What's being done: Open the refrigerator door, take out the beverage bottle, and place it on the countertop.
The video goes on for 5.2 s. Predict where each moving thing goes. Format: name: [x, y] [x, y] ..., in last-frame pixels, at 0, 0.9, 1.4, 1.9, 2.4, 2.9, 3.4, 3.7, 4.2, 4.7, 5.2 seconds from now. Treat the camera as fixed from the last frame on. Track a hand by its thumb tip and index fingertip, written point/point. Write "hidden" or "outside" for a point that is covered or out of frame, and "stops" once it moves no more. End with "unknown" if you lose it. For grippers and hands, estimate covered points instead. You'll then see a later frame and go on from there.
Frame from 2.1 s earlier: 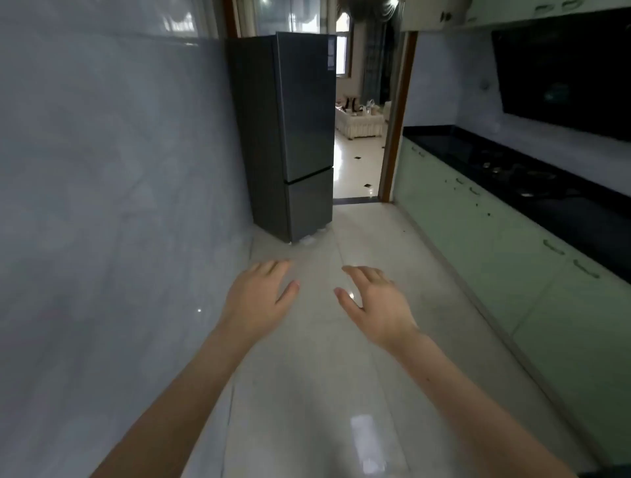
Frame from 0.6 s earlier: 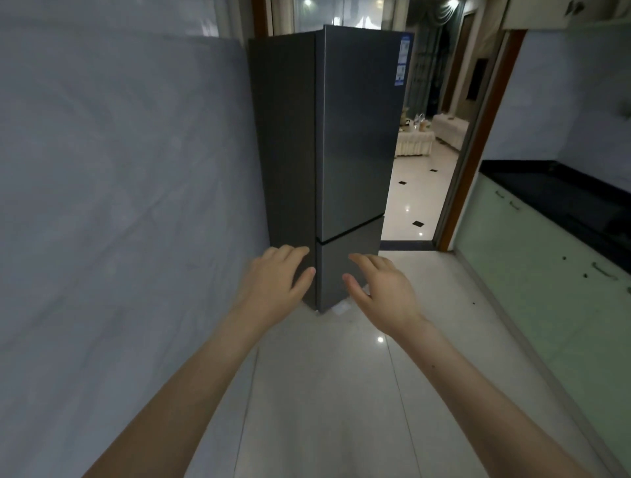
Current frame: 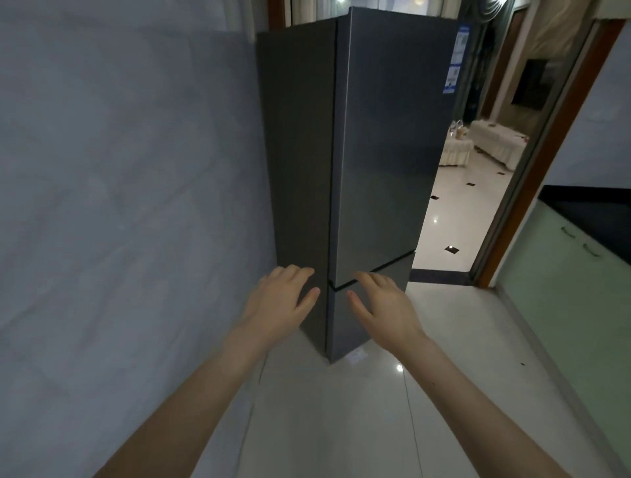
grey upper refrigerator door: [389, 148] [389, 148] [389, 148] [400, 127] [395, 131] [406, 133] [427, 146] [434, 152] [434, 155] [445, 152] [466, 149]
left hand: [315, 287]/[311, 268] [314, 164]/[313, 155] [330, 156]/[320, 137] [345, 166]/[332, 158] [346, 165]/[334, 159] [377, 172]/[362, 166] [388, 184]/[384, 177] [388, 171]/[386, 160] [396, 175]/[386, 174] [417, 179]/[405, 176] [463, 186]/[452, 183]
right hand: [350, 291]/[355, 273] [327, 157]/[329, 145] [340, 147]/[317, 127] [341, 146]/[331, 136] [338, 139]/[331, 135] [370, 154]/[376, 140] [392, 162]/[423, 140] [400, 174]/[438, 157] [409, 186]/[427, 187] [435, 192]/[455, 198] [487, 195]/[508, 193]

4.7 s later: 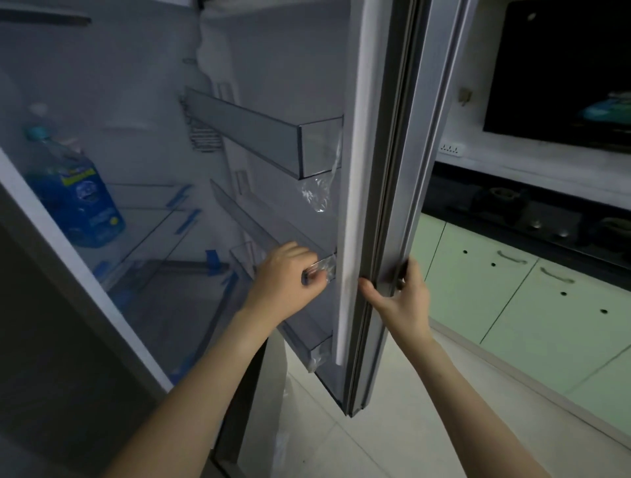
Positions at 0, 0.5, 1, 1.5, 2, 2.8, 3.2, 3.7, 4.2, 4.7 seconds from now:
grey upper refrigerator door: [301, 192] [316, 180] [323, 168] [313, 156] [297, 152] [286, 151] [289, 152] [312, 146] [265, 185] [265, 185]
left hand: [318, 271]/[301, 280] [384, 249]/[368, 252] [412, 224]/[389, 210] [418, 195]/[398, 187] [412, 172]/[395, 169] [397, 157]/[381, 156] [400, 156]/[384, 153] [392, 156]/[376, 147] [337, 229]/[311, 216] [283, 258]/[252, 258]
right hand: [360, 281]/[389, 276] [409, 246]/[422, 230] [429, 210]/[438, 197] [426, 184]/[433, 169] [409, 167]/[406, 157] [388, 151]/[381, 144] [391, 150]/[384, 144] [394, 138]/[389, 133] [343, 214]/[329, 203] [293, 237]/[277, 225]

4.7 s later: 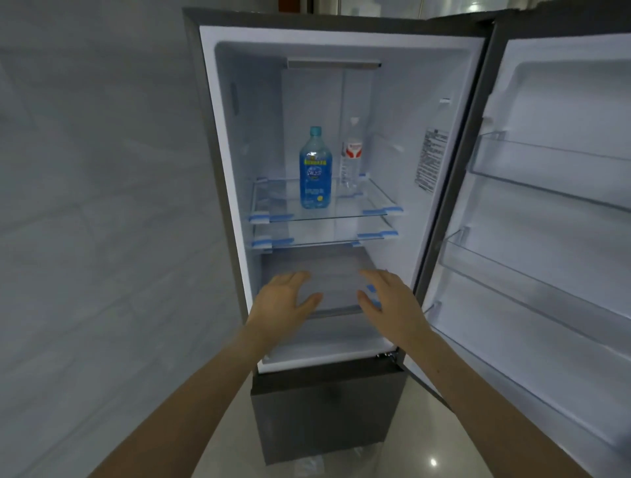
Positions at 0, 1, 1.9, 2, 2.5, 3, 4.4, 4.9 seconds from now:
blue beverage bottle: [315, 172] [315, 172] [316, 173] [317, 174] [322, 187] [295, 224] hidden hidden
left hand: [317, 293]/[307, 272] [315, 157]/[295, 151] [319, 162]/[311, 162] [321, 163]/[313, 163] [325, 176]/[317, 177] [302, 207]/[285, 210] unknown
right hand: [359, 294]/[362, 274] [326, 173]/[344, 158] [314, 182]/[319, 175] [314, 183]/[319, 175] [324, 196]/[324, 188] [300, 234]/[296, 223] unknown

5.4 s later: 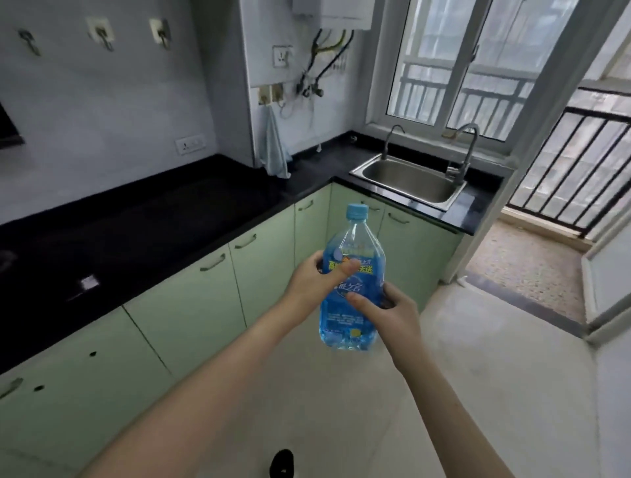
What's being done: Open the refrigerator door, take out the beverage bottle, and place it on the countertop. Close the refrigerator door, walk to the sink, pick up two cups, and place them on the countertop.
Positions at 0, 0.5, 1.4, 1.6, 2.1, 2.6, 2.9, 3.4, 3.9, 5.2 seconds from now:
blue beverage bottle: [352, 283] [265, 178] [212, 147] [191, 152] [160, 174] [163, 190] [164, 192] [165, 194] [165, 194] hidden
left hand: [357, 262]/[350, 257] [265, 162]/[262, 170] [209, 137]/[203, 146] [189, 139]/[181, 149] [161, 165]/[151, 169] [166, 181]/[153, 183] [169, 187]/[153, 182] [158, 179]/[145, 180] [171, 161]/[164, 159] outside
right hand: [348, 296]/[356, 279] [261, 187]/[268, 180] [216, 147]/[214, 147] [195, 155]/[192, 153] [168, 182]/[164, 177] [171, 200]/[167, 192] [172, 202]/[167, 193] [171, 185]/[169, 177] [186, 148]/[179, 144] outside

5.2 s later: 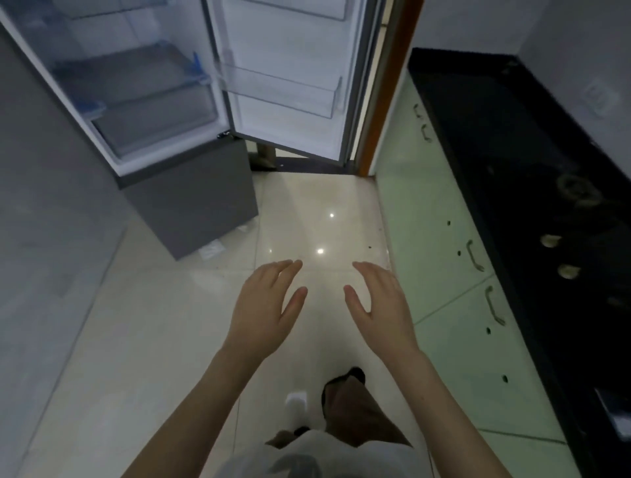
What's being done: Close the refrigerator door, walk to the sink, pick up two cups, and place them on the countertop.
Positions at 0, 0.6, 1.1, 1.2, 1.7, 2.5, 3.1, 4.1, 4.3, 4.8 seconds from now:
grey upper refrigerator door: [291, 54] [291, 54] [291, 54] [291, 54] [291, 54] outside outside outside outside outside
left hand: [300, 287]/[297, 264] [308, 144]/[301, 137] [290, 97]/[288, 94] [290, 88]/[288, 84] [332, 68]/[329, 62] [341, 93]/[331, 98] [306, 110]/[298, 115] [198, 129]/[196, 128] [174, 130]/[178, 126] [122, 122]/[120, 121]
right hand: [348, 287]/[354, 265] [333, 145]/[334, 140] [315, 100]/[315, 98] [316, 98]/[315, 89] [350, 69]/[356, 62] [355, 53]/[370, 43] [325, 68]/[350, 61] [212, 87]/[251, 96] [186, 89]/[228, 99] [125, 90]/[144, 86]

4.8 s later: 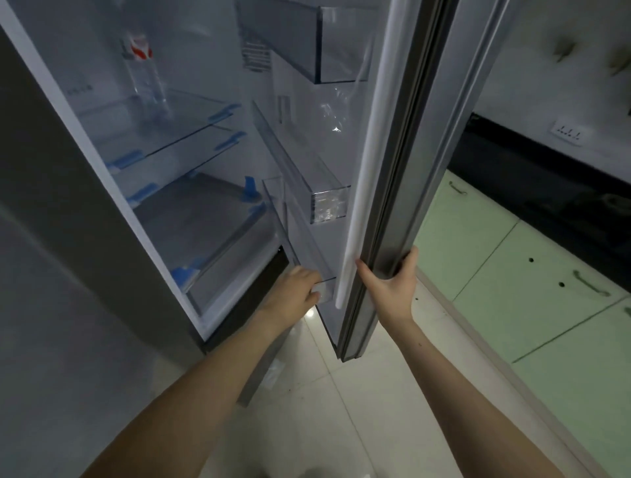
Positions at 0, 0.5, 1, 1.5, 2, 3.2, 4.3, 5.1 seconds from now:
grey upper refrigerator door: [340, 138] [263, 143] [213, 130] [201, 128] [152, 100] [165, 110] [165, 110] hidden
left hand: [318, 292]/[316, 292] [236, 285]/[240, 280] [115, 228]/[93, 199] [93, 205]/[60, 173] [88, 203]/[61, 173] [83, 243]/[86, 224] [520, 379]/[513, 350] outside
right hand: [358, 261]/[387, 251] [252, 269]/[301, 249] [210, 264]/[263, 248] [197, 265]/[246, 244] [127, 244]/[168, 219] [160, 260]/[173, 241] [597, 423]/[613, 402] outside

